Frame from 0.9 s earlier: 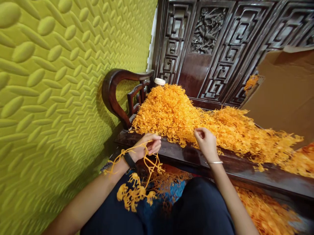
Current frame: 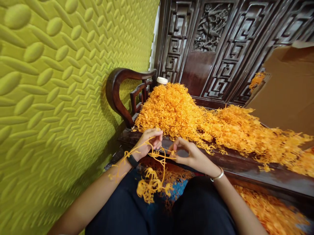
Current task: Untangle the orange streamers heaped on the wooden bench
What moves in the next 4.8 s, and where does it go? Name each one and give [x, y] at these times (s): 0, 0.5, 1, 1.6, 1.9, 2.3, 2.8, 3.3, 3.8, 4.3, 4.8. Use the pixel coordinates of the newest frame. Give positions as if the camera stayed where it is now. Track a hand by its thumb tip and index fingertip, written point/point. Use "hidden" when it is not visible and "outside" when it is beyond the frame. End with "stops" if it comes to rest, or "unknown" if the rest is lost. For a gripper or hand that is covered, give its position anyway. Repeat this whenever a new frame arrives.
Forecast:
branching orange streamer strand: [151, 171] [172, 179] [154, 187] [143, 180] [162, 177] [157, 172] [141, 171] [166, 170] [151, 168] [150, 172] [151, 165]
left hand: [163, 133]/[160, 140] [174, 154]/[172, 155] [174, 165]/[165, 163] [164, 144]/[159, 151] [165, 137]/[163, 144] [161, 133]/[160, 140] [157, 129]/[160, 136] [170, 140]/[169, 140] [158, 135]/[161, 133] [163, 134]/[152, 146] [155, 126]/[157, 137]
right hand: [170, 158]/[173, 154] [174, 150]/[175, 143] [180, 160]/[183, 164] [200, 128]/[198, 132] [196, 130]/[197, 125] [197, 132]/[197, 129] [195, 131]/[196, 128] [167, 146]/[170, 148] [164, 146]/[169, 147] [162, 149]/[163, 153] [193, 125]/[197, 126]

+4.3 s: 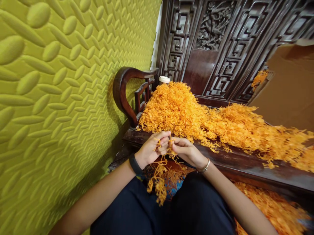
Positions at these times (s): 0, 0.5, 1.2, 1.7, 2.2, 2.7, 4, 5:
branching orange streamer strand: [160, 170] [159, 163] [160, 165] [174, 138] [169, 153] [163, 151] [168, 170] [170, 157]
left hand: [172, 132]/[160, 144] [161, 124]/[164, 135] [154, 120]/[159, 126] [145, 121]/[153, 125] [152, 117]/[168, 119] [169, 134]/[168, 133] [178, 167]/[178, 168] [174, 146]/[177, 151]
right hand: [171, 147]/[171, 150] [199, 123]/[202, 124] [165, 147]/[165, 142] [181, 126]/[181, 131] [171, 159]/[169, 157] [173, 185]/[158, 183] [184, 165]/[188, 167] [182, 139]/[183, 134]

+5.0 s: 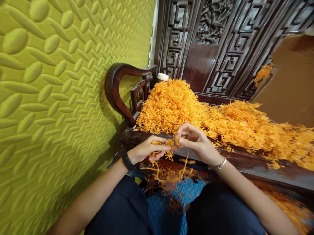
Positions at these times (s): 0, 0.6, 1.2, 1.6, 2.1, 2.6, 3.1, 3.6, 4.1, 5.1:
branching orange streamer strand: [167, 160] [161, 158] [168, 168] [169, 174] [168, 167] [169, 164] [169, 163] [170, 170] [167, 178] [171, 163]
left hand: [172, 148]/[175, 152] [174, 151]/[172, 151] [178, 158]/[180, 164] [167, 164]/[166, 169] [184, 157]/[183, 161] [175, 154]/[176, 137] [178, 146]/[178, 142] [173, 159]/[172, 158] [168, 177]/[167, 181] [177, 157]/[184, 143]
right hand: [180, 140]/[181, 135] [170, 145]/[167, 136] [184, 146]/[187, 151] [185, 143]/[189, 152] [199, 119]/[197, 114] [200, 119]/[201, 111] [177, 146]/[179, 148] [189, 162]/[186, 162] [188, 176]/[190, 174] [182, 137]/[184, 139]

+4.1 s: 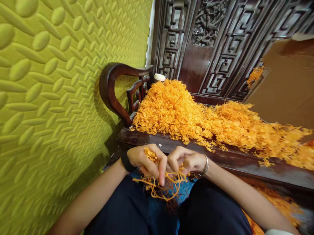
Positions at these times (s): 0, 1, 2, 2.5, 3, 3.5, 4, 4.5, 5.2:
branching orange streamer strand: [162, 178] [167, 163] [164, 163] [166, 182] [168, 181] [167, 167] [167, 165] [167, 159] [167, 156]
left hand: [163, 177]/[162, 181] [173, 157]/[179, 143] [178, 165]/[174, 160] [180, 186]/[164, 196] [182, 181]/[173, 184] [180, 169]/[178, 159] [179, 165]/[178, 154] [178, 152]/[173, 136] [178, 139]/[172, 151]
right hand: [183, 175]/[185, 174] [178, 137]/[179, 139] [168, 153]/[170, 151] [180, 158]/[175, 158] [215, 116]/[221, 111] [179, 110]/[185, 96] [191, 106]/[188, 101] [167, 143]/[170, 138] [180, 127]/[182, 128]

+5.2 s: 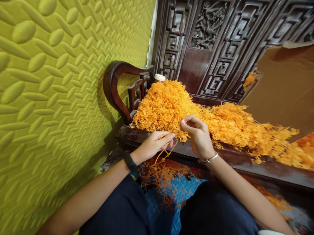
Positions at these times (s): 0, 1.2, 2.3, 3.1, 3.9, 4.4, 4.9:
branching orange streamer strand: [166, 150] [160, 149] [165, 154] [185, 145] [173, 147] [172, 148] [175, 150]
left hand: [176, 134]/[171, 146] [158, 119]/[166, 134] [171, 138]/[172, 155] [187, 128]/[194, 138] [180, 127]/[176, 128] [176, 125]/[174, 128] [174, 127]/[170, 129]
right hand: [179, 123]/[181, 124] [164, 142]/[160, 138] [176, 129]/[177, 136] [192, 112]/[197, 118] [186, 123]/[185, 128] [184, 122]/[186, 127] [206, 105]/[206, 112]

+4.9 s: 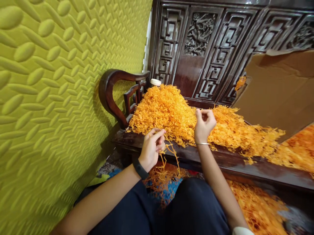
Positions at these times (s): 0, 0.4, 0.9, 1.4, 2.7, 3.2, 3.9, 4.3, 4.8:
branching orange streamer strand: [168, 154] [163, 156] [166, 158] [168, 157] [176, 162] [175, 155] [172, 151] [172, 149] [158, 148]
left hand: [166, 131]/[164, 133] [158, 126]/[167, 129] [159, 125]/[166, 125] [162, 127]/[166, 130] [157, 135]/[164, 141] [150, 128]/[169, 131] [168, 138]/[167, 125] [164, 133]/[164, 125] [156, 127]/[163, 135]
right hand: [197, 109]/[197, 116] [185, 120]/[187, 117] [165, 147]/[169, 143] [170, 141]/[177, 149] [188, 122]/[188, 120] [186, 130]/[186, 130] [196, 128]/[198, 126] [195, 149]/[198, 144] [163, 156]/[164, 158]

